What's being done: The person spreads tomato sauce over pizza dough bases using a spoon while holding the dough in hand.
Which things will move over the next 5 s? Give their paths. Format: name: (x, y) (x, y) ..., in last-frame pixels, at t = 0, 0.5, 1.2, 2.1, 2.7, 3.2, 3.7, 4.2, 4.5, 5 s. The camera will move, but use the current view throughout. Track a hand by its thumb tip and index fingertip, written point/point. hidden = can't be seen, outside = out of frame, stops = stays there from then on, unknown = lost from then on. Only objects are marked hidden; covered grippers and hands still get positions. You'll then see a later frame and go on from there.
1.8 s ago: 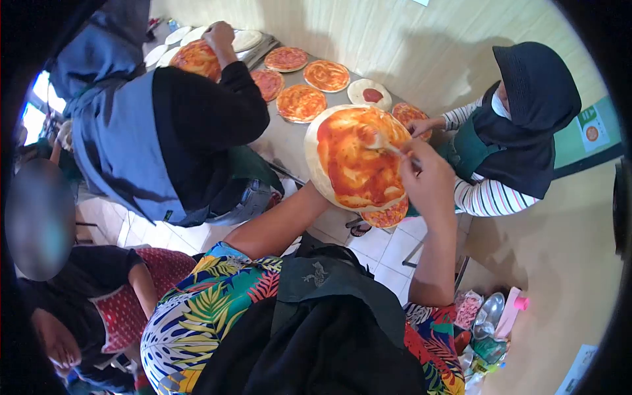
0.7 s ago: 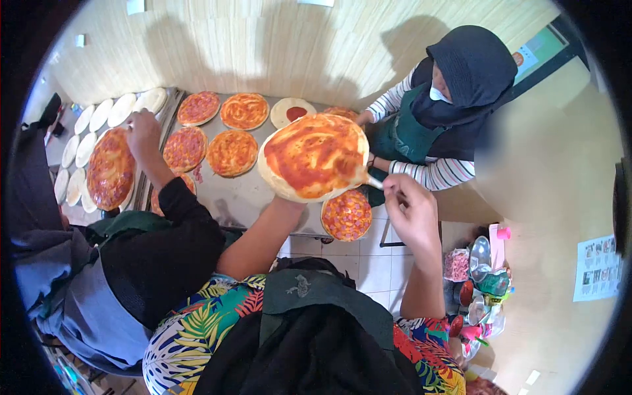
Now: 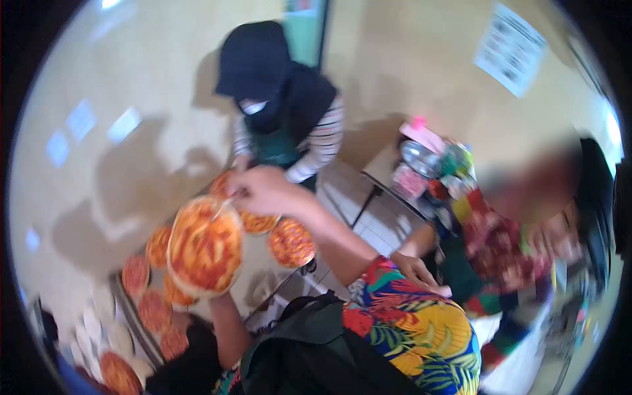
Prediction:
pizza dough base with tomato sauce: hidden hidden hidden (210, 254) (217, 253) (215, 265) (227, 273) (234, 269) (244, 267) (247, 267)
metal spoon: (218, 211) (239, 209) (246, 241) (233, 256) (228, 254) (242, 258) (225, 274) (214, 264) (244, 270) (243, 252)
right hand: (238, 202)/(236, 192) (255, 211)/(254, 205) (263, 237)/(260, 229) (254, 244)/(250, 239) (241, 243)/(237, 241) (250, 249)/(243, 250) (234, 258)/(231, 258) (232, 255)/(226, 254) (257, 260)/(251, 256) (258, 249)/(253, 240)

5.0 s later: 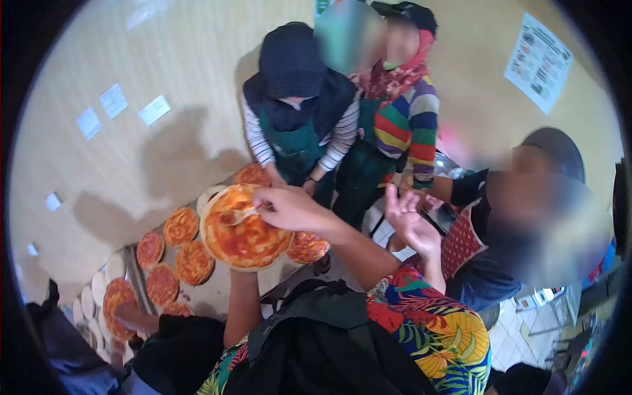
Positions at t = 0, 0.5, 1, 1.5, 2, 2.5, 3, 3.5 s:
pizza dough base with tomato sauce: (247, 227) (251, 226) (250, 232) (251, 227) (254, 224) (248, 229) (259, 224) (256, 224)
metal spoon: (247, 212) (250, 211) (260, 227) (270, 206) (251, 189) (231, 228) (238, 191) (232, 198)
left hand: (225, 220)/(250, 195) (225, 225)/(242, 203) (228, 224)/(246, 203) (223, 224)/(239, 199) (227, 223)/(243, 198) (228, 220)/(242, 197) (237, 222)/(251, 201) (234, 220)/(249, 199)
right hand: (262, 211)/(259, 203) (265, 206)/(263, 201) (274, 215)/(271, 211) (285, 207)/(282, 202) (268, 188)/(267, 184) (249, 218)/(245, 214) (259, 188)/(258, 183) (251, 193)/(249, 186)

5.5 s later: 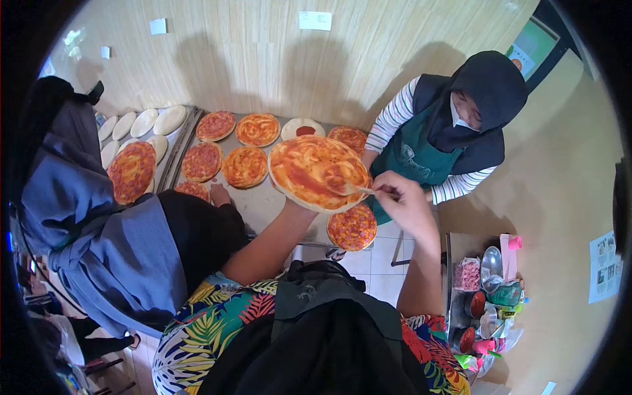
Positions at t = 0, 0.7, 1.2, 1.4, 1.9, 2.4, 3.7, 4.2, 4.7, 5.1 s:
pizza dough base with tomato sauce: hidden (316, 178) (316, 177) (315, 179) (317, 192) (327, 206) (324, 213) (338, 215) (341, 208) (345, 204)
metal spoon: (357, 189) (340, 195) (366, 192) (355, 202) (376, 206) (387, 200) (339, 221) (330, 189) (363, 198) (373, 199)
right hand: (376, 191)/(376, 186) (364, 198)/(364, 191) (379, 203)/(381, 198) (376, 212)/(378, 208) (390, 220)/(391, 215) (411, 211)/(410, 205) (360, 215)/(360, 210) (351, 198)/(350, 192) (378, 199)/(377, 194) (390, 201)/(389, 195)

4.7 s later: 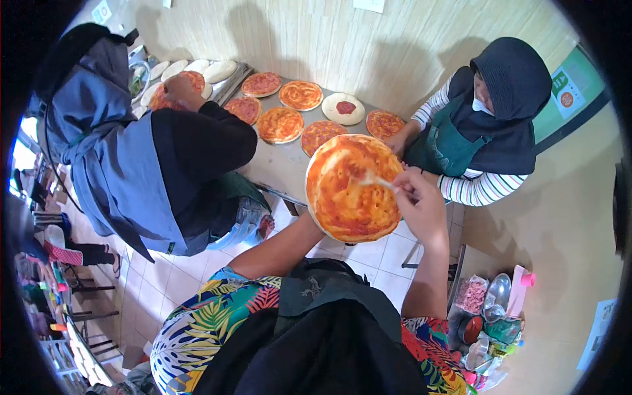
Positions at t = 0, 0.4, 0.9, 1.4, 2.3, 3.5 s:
pizza dough base with tomato sauce: (354, 188) (361, 184) (360, 186) (350, 178) (345, 181) (336, 180)
metal spoon: (379, 182) (387, 185) (392, 161) (386, 160) (414, 159) (334, 167)
left hand: (340, 162)/(369, 159) (344, 162)/(371, 157) (341, 173)/(368, 166) (333, 167)/(360, 158) (330, 161)/(361, 155) (326, 166)/(351, 159)
right hand: (394, 187)/(395, 182) (405, 191)/(406, 185) (402, 173)/(404, 168) (406, 175)/(407, 170) (433, 175)/(434, 171) (351, 178)/(352, 173)

